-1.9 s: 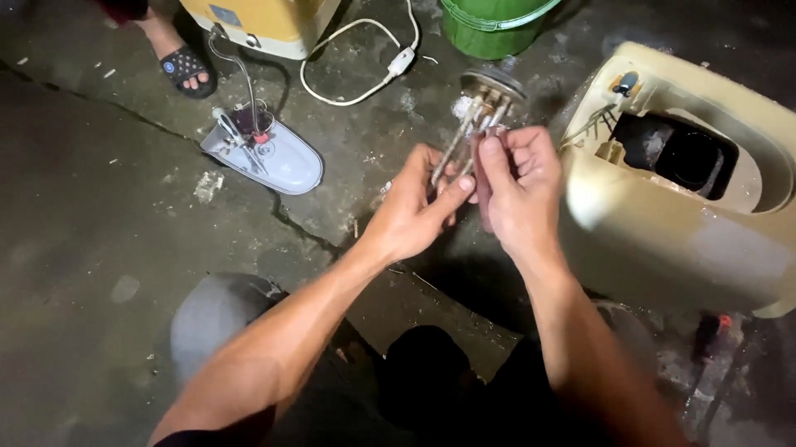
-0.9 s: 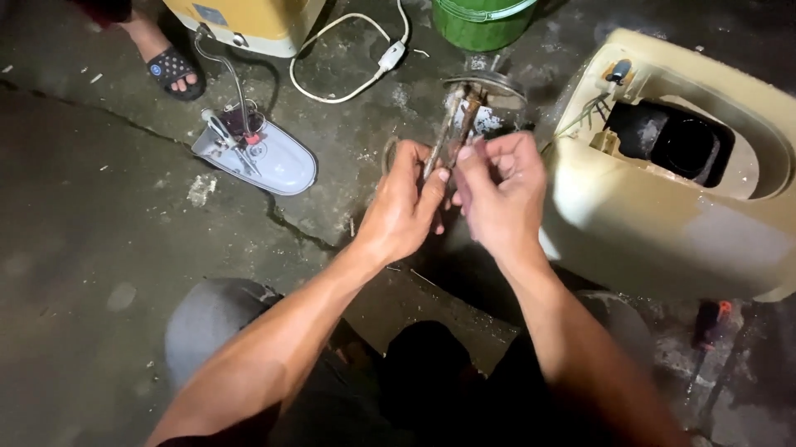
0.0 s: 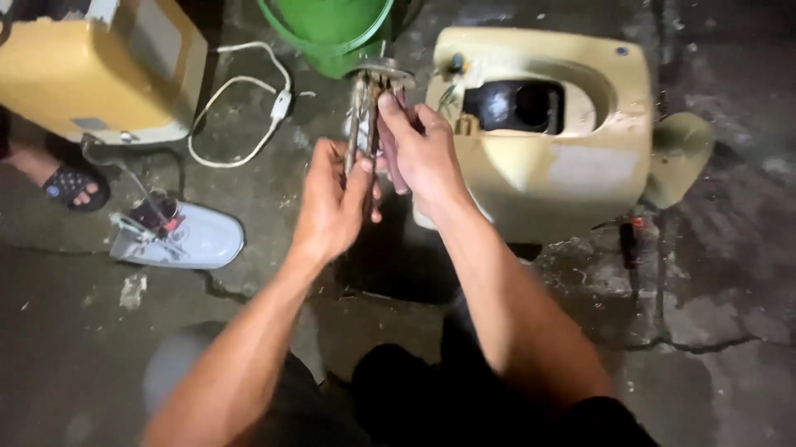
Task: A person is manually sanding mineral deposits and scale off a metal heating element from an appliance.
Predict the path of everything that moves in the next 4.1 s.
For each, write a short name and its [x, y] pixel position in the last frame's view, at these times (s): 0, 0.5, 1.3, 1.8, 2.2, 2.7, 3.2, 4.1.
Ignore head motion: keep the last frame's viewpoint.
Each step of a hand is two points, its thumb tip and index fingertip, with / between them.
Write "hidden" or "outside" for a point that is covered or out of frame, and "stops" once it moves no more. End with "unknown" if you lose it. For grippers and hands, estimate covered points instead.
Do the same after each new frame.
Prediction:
metal heating element with round flange: [368, 124] [404, 97] [417, 74] [486, 67] [511, 78] [518, 111] [541, 134] [523, 131]
folded reddish-brown sandpaper: [389, 147] [423, 107] [440, 90] [507, 100] [532, 97] [528, 132] [559, 137] [552, 143]
left hand: [364, 163]/[360, 158] [396, 130]/[391, 125] [405, 114]/[405, 116] [469, 109]/[460, 97] [503, 116]/[487, 103] [506, 157]/[493, 154] [538, 176]/[520, 169] [524, 167]/[513, 163]
right hand: [388, 100]/[389, 128] [426, 70]/[419, 92] [436, 68]/[435, 104] [499, 86]/[499, 102] [521, 82]/[518, 96] [528, 125]/[517, 132] [556, 133]/[548, 138] [553, 121]/[546, 139]

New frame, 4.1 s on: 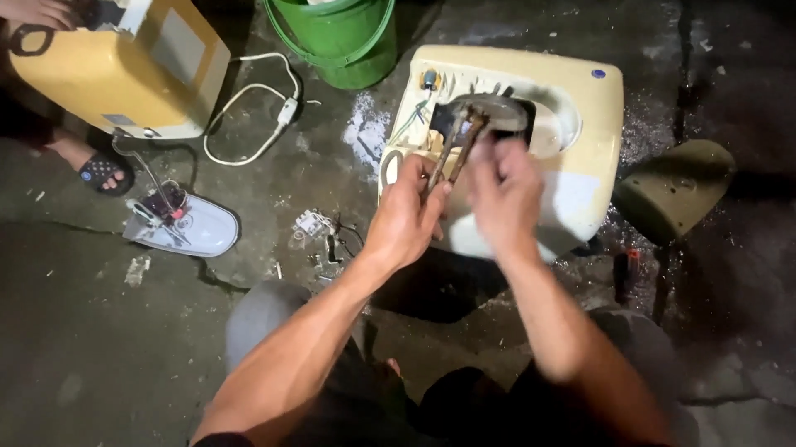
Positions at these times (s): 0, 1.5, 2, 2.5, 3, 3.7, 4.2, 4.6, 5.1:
metal heating element with round flange: [448, 155] [455, 158] [474, 167] [484, 174] [441, 151] [468, 151] [473, 167] [383, 199] [314, 198]
folded reddish-brown sandpaper: [480, 168] [498, 187] [515, 176] [530, 165] [505, 172] [495, 190] [511, 182] [421, 192] [360, 192]
left hand: [445, 187]/[440, 182] [453, 197]/[444, 185] [468, 210]/[460, 198] [445, 175]/[442, 174] [438, 182]/[405, 162] [473, 185]/[443, 162] [483, 202]/[454, 187] [399, 224]/[370, 224] [331, 220]/[305, 224]
right hand: [479, 148]/[477, 163] [507, 168]/[502, 177] [479, 167]/[478, 161] [507, 150]/[496, 139] [504, 152]/[501, 157] [504, 165]/[499, 166] [530, 145]/[528, 141] [419, 153]/[420, 150] [350, 177]/[349, 180]

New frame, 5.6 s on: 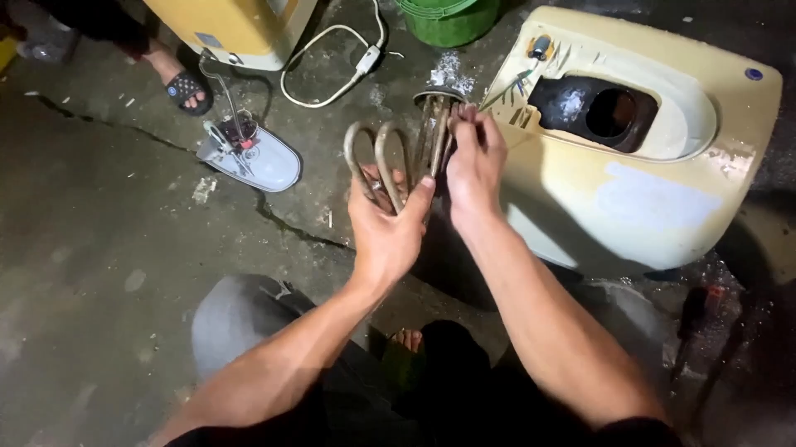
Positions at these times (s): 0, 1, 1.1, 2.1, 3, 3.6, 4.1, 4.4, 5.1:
metal heating element with round flange: [413, 151] [389, 142] [388, 140] [388, 140] [388, 141] [384, 138] [344, 125] [348, 129] [375, 132]
folded reddish-brown sandpaper: [453, 151] [431, 161] [431, 165] [427, 170] [429, 179] [424, 172] [429, 150] stops
left hand: [426, 182]/[398, 182] [410, 170]/[382, 167] [407, 165]/[378, 162] [395, 163]/[374, 163] [394, 165]/[375, 168] [391, 158]/[373, 165] [351, 137]/[338, 148] [347, 141]/[339, 161] [312, 146]/[340, 141]
right hand: [460, 114]/[455, 120] [433, 110]/[434, 116] [436, 123]/[440, 130] [435, 121]/[441, 131] [434, 130]/[437, 138] [427, 132]/[432, 140] [434, 112]/[439, 120] [432, 115]/[431, 115] [445, 112]/[444, 116]

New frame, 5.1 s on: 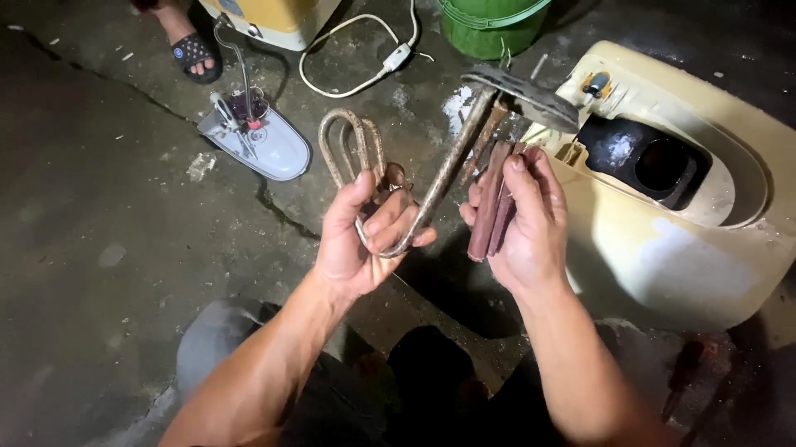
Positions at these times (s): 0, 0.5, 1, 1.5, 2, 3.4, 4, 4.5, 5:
metal heating element with round flange: [433, 168] [437, 173] [455, 189] [466, 196] [474, 201] [427, 162] [458, 175] [460, 171] [437, 169]
folded reddish-brown sandpaper: [491, 201] [497, 203] [495, 190] [471, 184] [499, 172] [471, 200] [482, 213] [467, 217] [462, 207]
left hand: [360, 172]/[394, 173] [397, 188]/[396, 189] [460, 232]/[428, 205] [473, 243]/[442, 214] [484, 249]/[460, 219] [366, 166]/[399, 168] [389, 162]/[427, 182] [446, 196]/[437, 203] [430, 189]/[435, 208]
right hand: [514, 161]/[510, 163] [512, 161]/[518, 167] [510, 152]/[507, 162] [452, 172]/[475, 193] [486, 135]/[509, 165] [495, 150]/[483, 165] [512, 149]/[485, 158] [491, 153]/[479, 174] [468, 163]/[449, 164]

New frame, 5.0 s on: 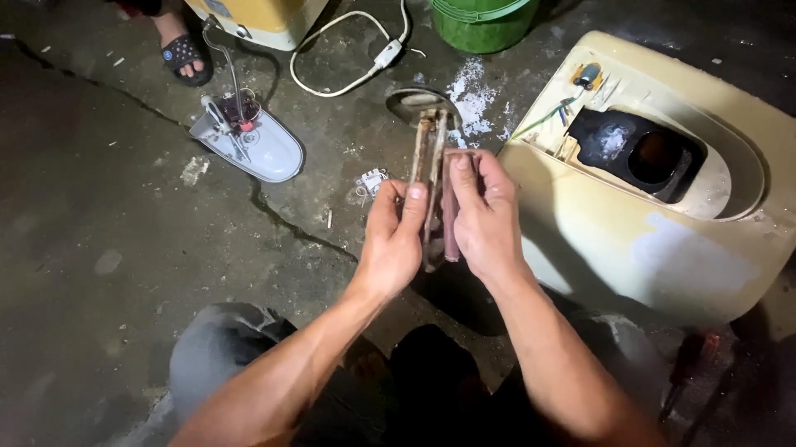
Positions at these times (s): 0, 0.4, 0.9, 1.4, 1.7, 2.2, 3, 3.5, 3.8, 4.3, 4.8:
metal heating element with round flange: [427, 168] [431, 166] [442, 175] [447, 168] [447, 170] [447, 166] [416, 164] [432, 138] [443, 135] [453, 144] [426, 132]
folded reddish-brown sandpaper: [453, 205] [448, 209] [458, 198] [463, 216] [462, 220] [455, 237] [525, 229] [499, 228] [446, 242] [463, 196] [433, 252]
left hand: [420, 188]/[427, 206] [422, 187]/[426, 203] [435, 201]/[439, 214] [442, 202]/[436, 205] [443, 205]/[435, 207] [442, 206]/[432, 204] [390, 204]/[397, 191] [423, 205]/[424, 172] [423, 193]/[429, 165] [437, 196]/[443, 175] [407, 168]/[422, 152]
right hand: [458, 160]/[438, 162] [454, 161]/[463, 168] [479, 131]/[473, 156] [475, 148]/[476, 173] [484, 153]/[484, 176] [457, 174]/[466, 194] [554, 174]/[548, 175] [518, 181]/[508, 172] [453, 205]/[455, 214] [483, 135]/[480, 155] [435, 216]/[440, 231]

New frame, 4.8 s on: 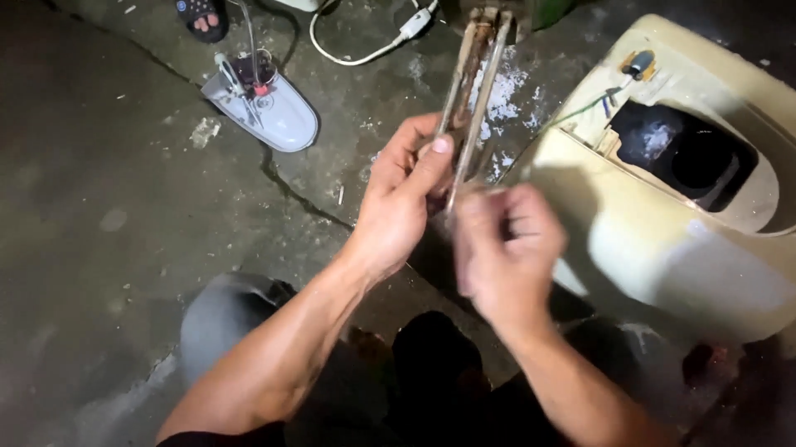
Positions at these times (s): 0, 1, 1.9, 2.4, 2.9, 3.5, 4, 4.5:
metal heating element with round flange: [470, 106] [490, 114] [481, 133] [419, 117] [436, 122] [436, 120] [439, 121] [419, 113]
folded reddish-brown sandpaper: [463, 242] [495, 244] [492, 246] [485, 220] [461, 200] [463, 205] [472, 185] [494, 219]
left hand: [443, 145]/[461, 128] [488, 212]/[470, 122] [410, 134]/[411, 141] [329, 101]/[380, 142] [349, 101]/[382, 144] [344, 102]/[381, 143] [347, 103]/[387, 144] [330, 99]/[386, 144]
right hand: [469, 201]/[473, 219] [512, 184]/[505, 158] [471, 186]/[451, 162] [494, 169]/[489, 158] [462, 159]/[474, 166] [480, 153]/[483, 175] [482, 131]/[499, 144] [515, 162]/[517, 174]

